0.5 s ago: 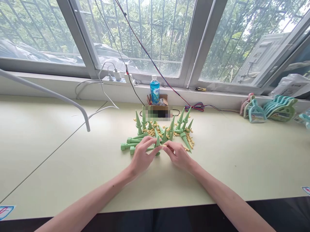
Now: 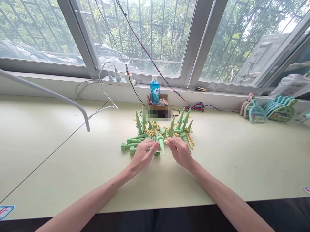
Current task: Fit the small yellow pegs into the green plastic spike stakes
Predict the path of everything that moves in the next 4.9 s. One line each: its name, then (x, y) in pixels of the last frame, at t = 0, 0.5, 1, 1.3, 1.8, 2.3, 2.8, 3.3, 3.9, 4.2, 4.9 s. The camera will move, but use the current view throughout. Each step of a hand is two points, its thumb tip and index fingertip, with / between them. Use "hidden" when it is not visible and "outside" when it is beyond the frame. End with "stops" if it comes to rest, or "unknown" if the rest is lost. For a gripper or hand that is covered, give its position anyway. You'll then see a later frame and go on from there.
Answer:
green plastic spike stake: (161, 144) (162, 149) (162, 144) (164, 141) (160, 144) (160, 144) (164, 142) (162, 151) (162, 148) (164, 142) (161, 145)
yellow plastic valve fitting: (166, 142) (165, 144) (167, 145) (170, 142) (164, 146) (165, 148) (168, 141) (166, 144) (167, 147) (170, 142) (166, 147)
left hand: (158, 142)/(158, 154) (165, 152)/(160, 150) (164, 151)/(162, 143) (157, 141)/(159, 149) (161, 144)/(161, 150) (163, 152)/(165, 140) (158, 143)/(158, 141) (165, 151)/(160, 152) (166, 154)/(161, 147) (155, 142)/(159, 152) (162, 148)/(163, 151)
right hand: (169, 143)/(164, 142) (168, 144)/(165, 146) (169, 143)/(168, 149) (171, 141)/(167, 144) (167, 146)/(162, 146) (167, 146)/(168, 153) (170, 141)/(167, 145) (168, 145)/(165, 145) (169, 144)/(169, 152) (172, 142)/(169, 146) (168, 146)/(166, 150)

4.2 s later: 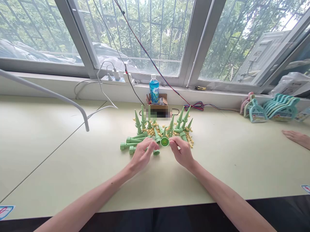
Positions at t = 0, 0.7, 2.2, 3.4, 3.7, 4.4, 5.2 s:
green plastic spike stake: (164, 141) (161, 145) (162, 152) (162, 147) (162, 146) (163, 143) (163, 146)
left hand: (154, 141)/(159, 151) (162, 147)/(163, 150) (164, 152)/(159, 152) (160, 143)/(158, 155) (162, 147)/(161, 152) (163, 152)/(166, 145) (159, 142)/(158, 153)
right hand: (171, 141)/(168, 146) (168, 145)/(165, 150) (168, 144)/(166, 149) (169, 144)/(166, 148) (169, 144)/(170, 152) stops

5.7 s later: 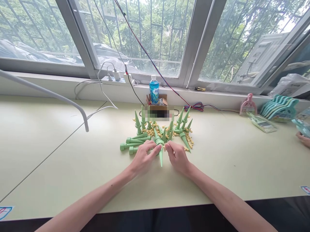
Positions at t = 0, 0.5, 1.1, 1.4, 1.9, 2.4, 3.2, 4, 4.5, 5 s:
green plastic spike stake: (161, 152) (162, 152) (161, 149) (161, 149) (160, 151) (159, 149) (161, 158) stops
left hand: (161, 145)/(157, 156) (162, 148)/(161, 149) (161, 147)/(159, 150) (161, 147)/(159, 150) (161, 146)/(163, 137) (160, 142)/(161, 135) (162, 148)/(163, 146) (162, 149)/(163, 152) stops
right hand: (166, 145)/(169, 154) (167, 141)/(169, 154) (168, 141)/(168, 152) (168, 141)/(168, 152) (165, 144)/(167, 155) (173, 138)/(172, 148) (178, 136)/(183, 143) (177, 136)/(175, 134) (177, 137)/(175, 137) (177, 135)/(177, 137)

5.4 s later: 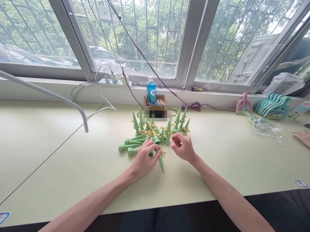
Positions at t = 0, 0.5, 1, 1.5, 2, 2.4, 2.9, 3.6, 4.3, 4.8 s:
green plastic spike stake: (161, 160) (161, 159) (161, 160) (160, 159) (160, 158) (160, 159) (161, 160) (156, 150) stops
yellow plastic valve fitting: (164, 153) (163, 153) (163, 153) (164, 153) (163, 152) (164, 152) (164, 153) (160, 144) stops
small yellow peg: (170, 140) (163, 148) (162, 146) (162, 145) (162, 145) (162, 144) (163, 144) (167, 140) (165, 140) (164, 141)
left hand: (161, 149)/(161, 151) (162, 152)/(163, 153) (161, 150)/(163, 151) (159, 148)/(160, 149) (158, 147)/(160, 149) (159, 149)/(160, 145) (159, 149)/(160, 148) (154, 142)/(155, 140) stops
right hand: (171, 141)/(173, 143) (163, 150)/(164, 150) (164, 148)/(162, 148) (164, 145)/(164, 147) (165, 144)/(165, 146) (166, 143)/(165, 146) (166, 143)/(166, 145) (169, 138)/(169, 141) (167, 140)/(167, 142) (167, 141)/(166, 142)

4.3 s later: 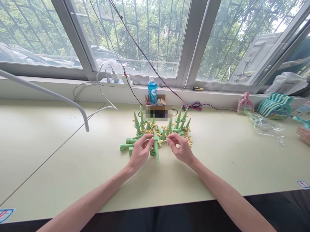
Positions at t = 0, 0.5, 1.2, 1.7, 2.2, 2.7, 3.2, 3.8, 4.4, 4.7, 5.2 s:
right hand: (168, 140)/(168, 141) (168, 140)/(167, 141) (166, 142)/(166, 142) (166, 143)/(164, 143) (165, 144)/(164, 144) (165, 143)/(164, 144) (165, 142)/(165, 146) (166, 142)/(166, 146) (164, 144)/(166, 151) stops

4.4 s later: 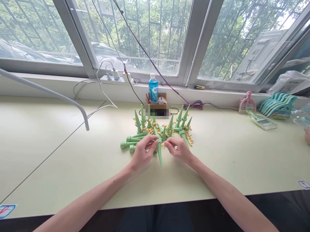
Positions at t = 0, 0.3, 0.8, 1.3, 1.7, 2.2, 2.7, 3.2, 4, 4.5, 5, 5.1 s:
left hand: (159, 142)/(160, 140) (158, 142)/(160, 140) (158, 142)/(160, 140) (164, 150)/(165, 137) (164, 149)/(166, 139) stops

